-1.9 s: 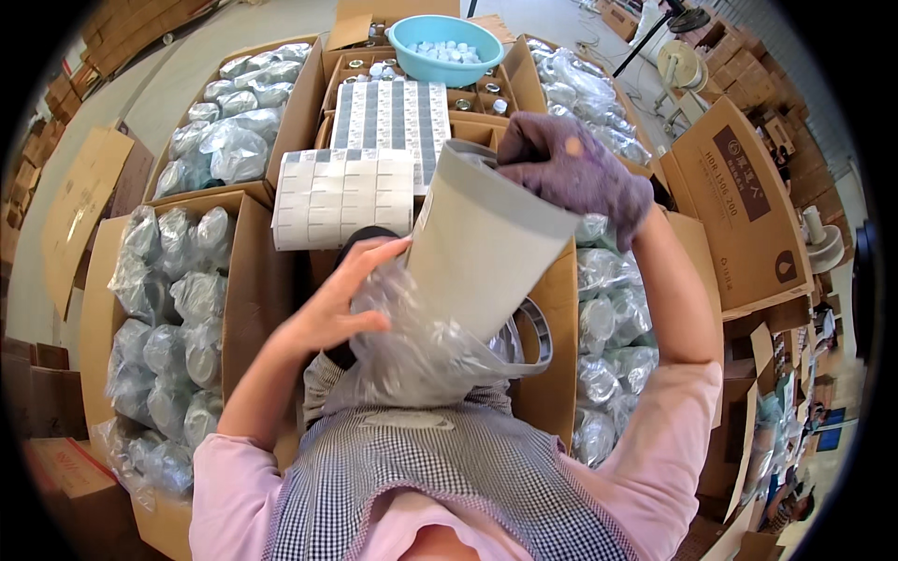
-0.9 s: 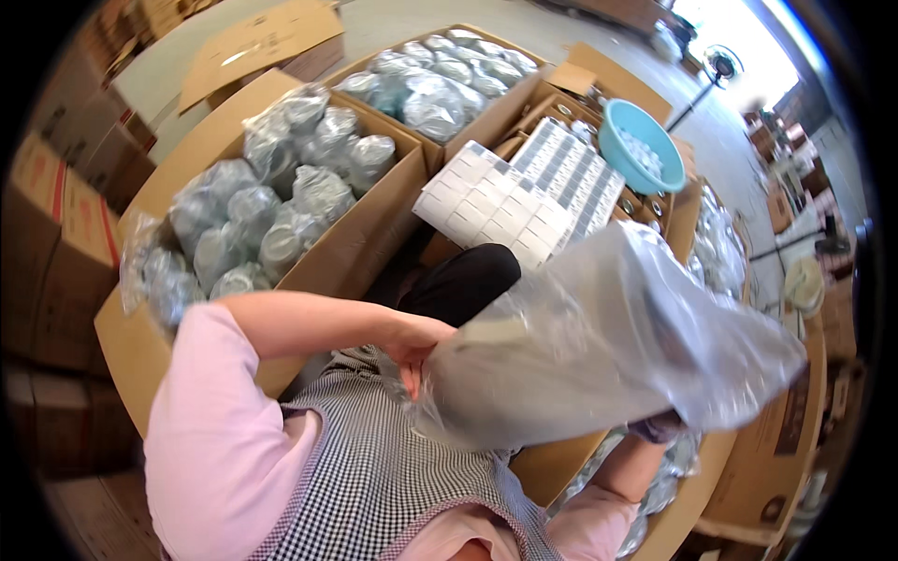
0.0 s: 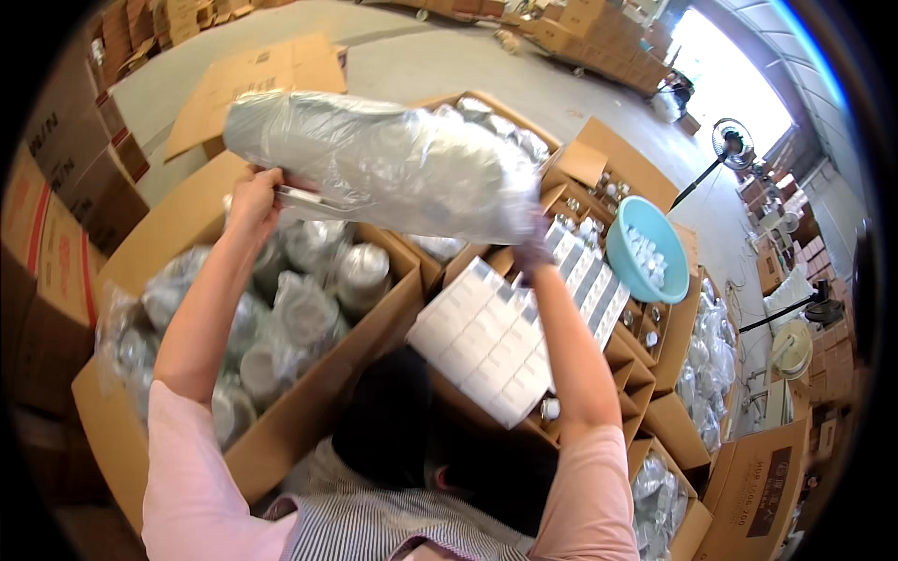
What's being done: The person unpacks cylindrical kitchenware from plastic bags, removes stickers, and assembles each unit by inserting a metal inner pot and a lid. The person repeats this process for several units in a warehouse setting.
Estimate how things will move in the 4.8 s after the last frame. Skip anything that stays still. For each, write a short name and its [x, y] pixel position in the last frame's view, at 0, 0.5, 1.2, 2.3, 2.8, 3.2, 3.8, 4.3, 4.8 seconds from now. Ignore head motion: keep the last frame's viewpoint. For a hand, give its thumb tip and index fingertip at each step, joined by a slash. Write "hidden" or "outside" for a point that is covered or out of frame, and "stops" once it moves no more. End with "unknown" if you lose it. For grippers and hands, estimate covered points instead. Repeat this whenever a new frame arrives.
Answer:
beige thermos flask: [376, 161] [385, 162] [390, 158] [386, 210] [388, 215] [374, 199] [395, 203] stops
clear plastic bag: [393, 164] [388, 168] [390, 161] [386, 210] [388, 215] [374, 199] [395, 203] stops
light blue thermos shell: [346, 170] [346, 170] [346, 170] [336, 169] [342, 165] [346, 109] [566, 462] [544, 487] [534, 478]
clear plastic bag: [346, 170] [346, 170] [346, 170] [336, 167] [342, 163] [340, 91] [582, 466] [553, 472] [492, 453]
gray round screw-on thermos cap: hidden hidden hidden hidden hidden [331, 65] [659, 478] [609, 406] [607, 399]
left hand: [276, 180]/[275, 166] [380, 147]/[358, 129] [401, 177]/[388, 143] [367, 191]/[370, 190] [383, 193]/[385, 188] [383, 100]/[380, 100] [479, 379]/[487, 376] [506, 466]/[524, 435] [358, 512]/[361, 512]
right hand: [501, 223]/[501, 215] [423, 172]/[443, 155] [400, 166]/[408, 171] [376, 235]/[375, 220] [379, 254]/[407, 231] [382, 223]/[390, 215] [701, 478]/[682, 426] [638, 416]/[623, 385] [613, 422]/[614, 395]

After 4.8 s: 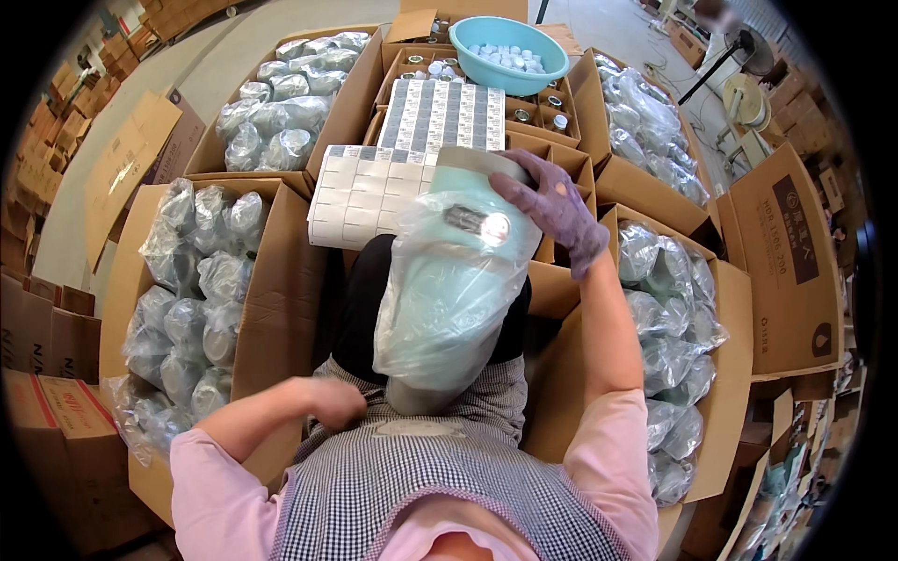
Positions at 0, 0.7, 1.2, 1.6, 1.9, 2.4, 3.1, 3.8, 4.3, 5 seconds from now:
clear plastic bag: [449, 297] [439, 341] [431, 364] [437, 369] [438, 370] [439, 368] [435, 370] [413, 350] [407, 329] [407, 328]
black oval brand sticker: [476, 223] [481, 252] [471, 255] [471, 260] [470, 261] [476, 260] [479, 266] [322, 283] [371, 253] [364, 247]
gray round screw-on thermos cap: [481, 164] [477, 180] [469, 178] [470, 183] [469, 183] [471, 183] [472, 186] [507, 182] [501, 177] [495, 176]
left hand: [346, 416]/[354, 416] [369, 364]/[372, 365] [431, 260]/[428, 238] [432, 254]/[432, 240] [450, 256]/[435, 226] [445, 267]/[448, 257] [435, 250]/[431, 242] [309, 278]/[308, 263] [369, 263]/[374, 225] [377, 250]/[372, 228]
right hand: [497, 179]/[497, 161] [525, 170]/[508, 178] [526, 165]/[507, 173] [513, 177]/[513, 181] [509, 179]/[514, 184] [509, 185]/[517, 187] [512, 187]/[521, 191] [559, 185]/[547, 184] [547, 169]/[537, 180] [548, 166]/[531, 177]

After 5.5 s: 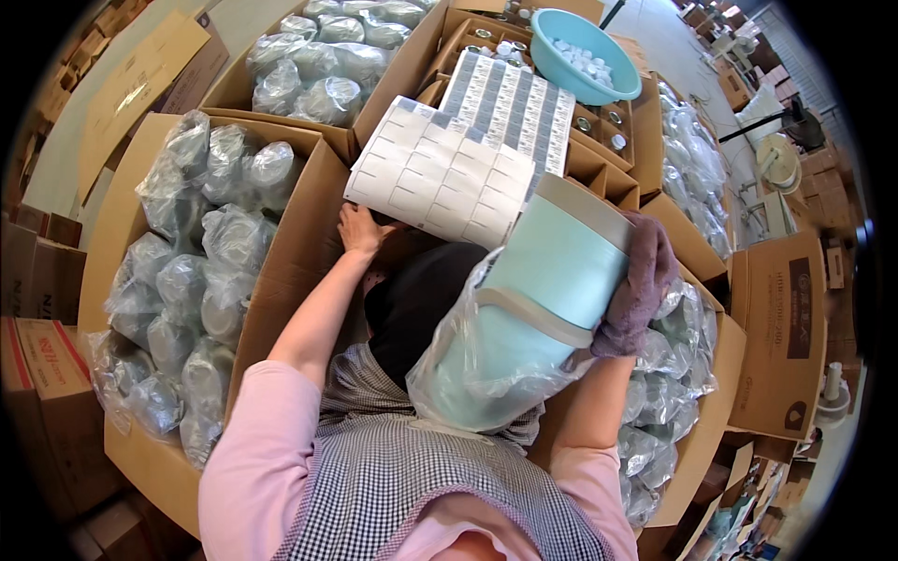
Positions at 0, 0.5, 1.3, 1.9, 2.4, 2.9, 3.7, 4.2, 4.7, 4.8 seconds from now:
light blue thermos shell: [530, 304] [556, 330] [552, 339] [565, 346] [567, 344] [562, 344] [548, 311] [554, 315] [569, 345] [560, 350]
clear plastic bag: [480, 362] [493, 384] [508, 398] [513, 406] [513, 407] [511, 402] [500, 386] [508, 397] [501, 414] [487, 426]
blue and white barcode sticker: hidden hidden [581, 291] [601, 318] [608, 325] [593, 331] [420, 204] [443, 208] stops
gray round screw-on thermos cap: [585, 212] [624, 256] [593, 223] [607, 239] [606, 236] [599, 234] [596, 227] [600, 227] [649, 263] [645, 279]
left hand: [393, 227]/[361, 204] [528, 265]/[536, 255] [552, 283]/[548, 254] [568, 286]/[574, 285] [565, 308]/[577, 310] [551, 312]/[557, 326] [424, 203]/[409, 194] [496, 259]/[484, 216] [520, 344]/[532, 277] [498, 315]/[513, 264]
right hand: [642, 224]/[619, 222] [660, 239]/[669, 254] [631, 243]/[627, 230] [636, 256]/[636, 253] [635, 255]/[635, 256] [629, 254]/[629, 254] [636, 245]/[628, 239] [635, 241]/[629, 240] [661, 287]/[664, 271] [659, 304]/[663, 284]

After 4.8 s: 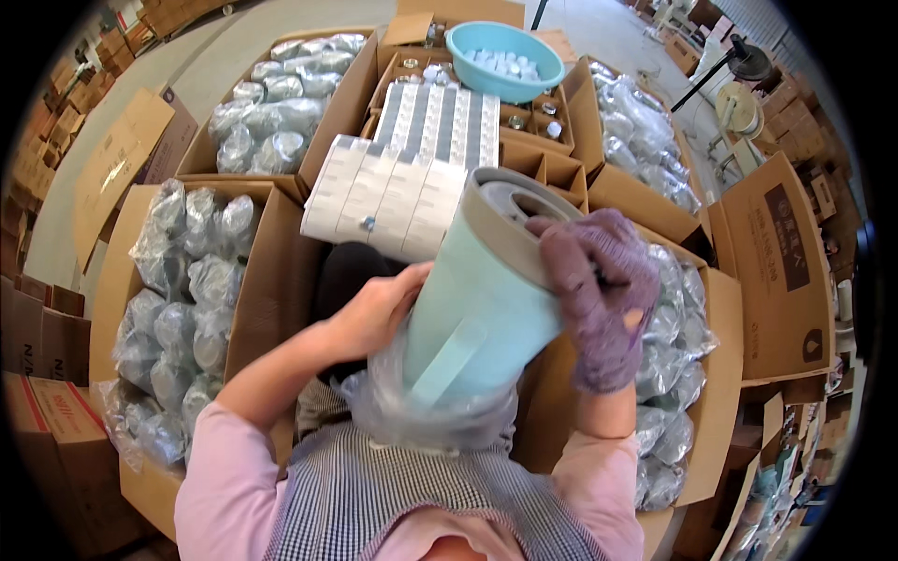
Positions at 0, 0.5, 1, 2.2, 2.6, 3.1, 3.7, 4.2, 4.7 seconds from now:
light blue thermos shell: [470, 316] [429, 314] [453, 251] stops
clear plastic bag: [428, 407] [420, 380] [441, 326] stops
gray round screw-on thermos cap: [519, 220] [438, 219] [465, 172] [395, 175] [423, 170] [433, 156] [447, 135] [406, 146] [382, 128]
shiny silver inner liner: hidden hidden hidden [472, 218] [539, 90] [482, 80] [460, 131] [468, 154] [473, 179]
left hand: [422, 301]/[429, 253] [423, 245]/[441, 235] [378, 131]/[451, 158] [382, 163]/[372, 143] [435, 122]/[448, 167] [437, 71]/[495, 88] [389, 142]/[438, 147] [398, 152]/[386, 120] [354, 141]/[352, 114]
right hand: [543, 241]/[544, 221] [486, 211]/[473, 214] [528, 160]/[507, 127] [461, 246]/[464, 226] [531, 91]/[540, 53] [501, 137]/[477, 90] [501, 198]/[492, 123] [479, 211]/[454, 172] [476, 229]/[462, 189]

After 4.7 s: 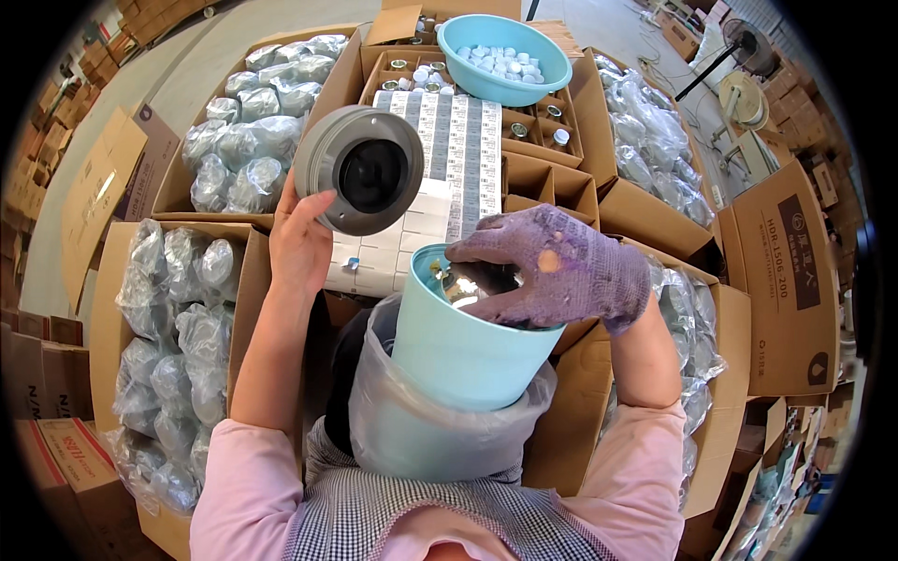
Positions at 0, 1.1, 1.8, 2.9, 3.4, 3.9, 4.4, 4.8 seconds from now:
gray round screw-on thermos cap: [359, 170] [463, 199] [482, 263] [459, 70] [528, 84] [548, 95] [525, 100] [498, 83]
left hand: [325, 193]/[321, 152] [408, 218]/[423, 171] [458, 307]/[473, 239] [461, 166]/[450, 97] [501, 178]/[526, 79] [487, 188]/[577, 136] [483, 226]/[546, 139] [508, 213]/[500, 77]
right hand: [479, 314]/[461, 256] [570, 235]/[537, 241] [582, 177]/[496, 184] [450, 146]/[530, 17] [516, 105]/[543, 41] [564, 99]/[523, 44] [501, 140]/[512, 59] [476, 127]/[514, 37]

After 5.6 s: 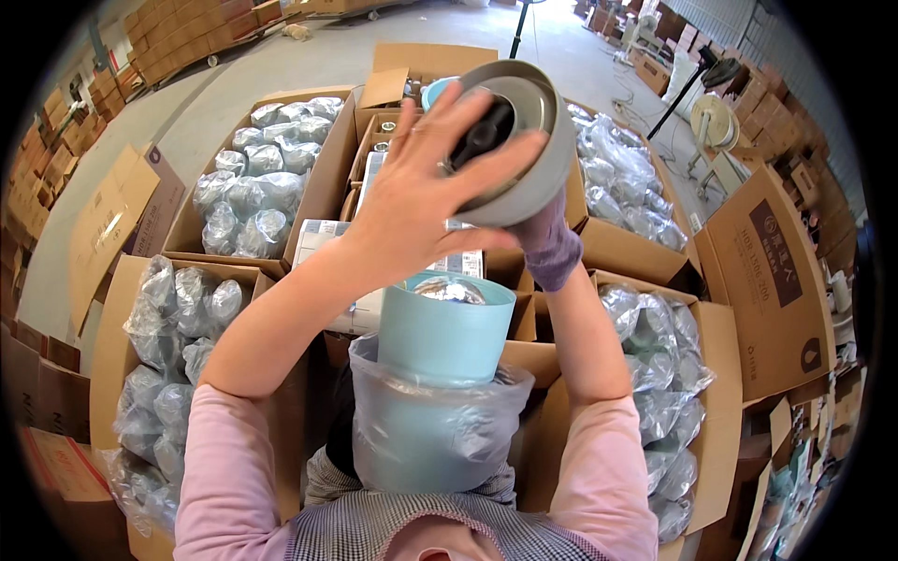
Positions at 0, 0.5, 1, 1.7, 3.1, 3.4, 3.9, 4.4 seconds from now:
light blue thermos shell: [441, 367] [441, 367] [441, 367] [441, 367] [441, 367] [441, 367] [437, 379] [422, 381]
gray round screw-on thermos cap: [505, 143] [489, 176] [475, 192] [416, 198] [440, 281] [438, 280] [451, 293] [414, 295]
left hand: [506, 235]/[511, 118] [511, 240]/[455, 99] [497, 206]/[475, 122] [359, 211]/[377, 186] [360, 248]/[428, 249] [363, 235]/[423, 229] [385, 297]/[423, 282] [333, 263]/[372, 287]
right hand: [470, 184]/[486, 126] [445, 186]/[450, 135] [447, 201]/[434, 159] [527, 224]/[503, 205] [508, 272]/[454, 249] [531, 252]/[457, 232] [466, 283]/[446, 248] [443, 303]/[425, 278]

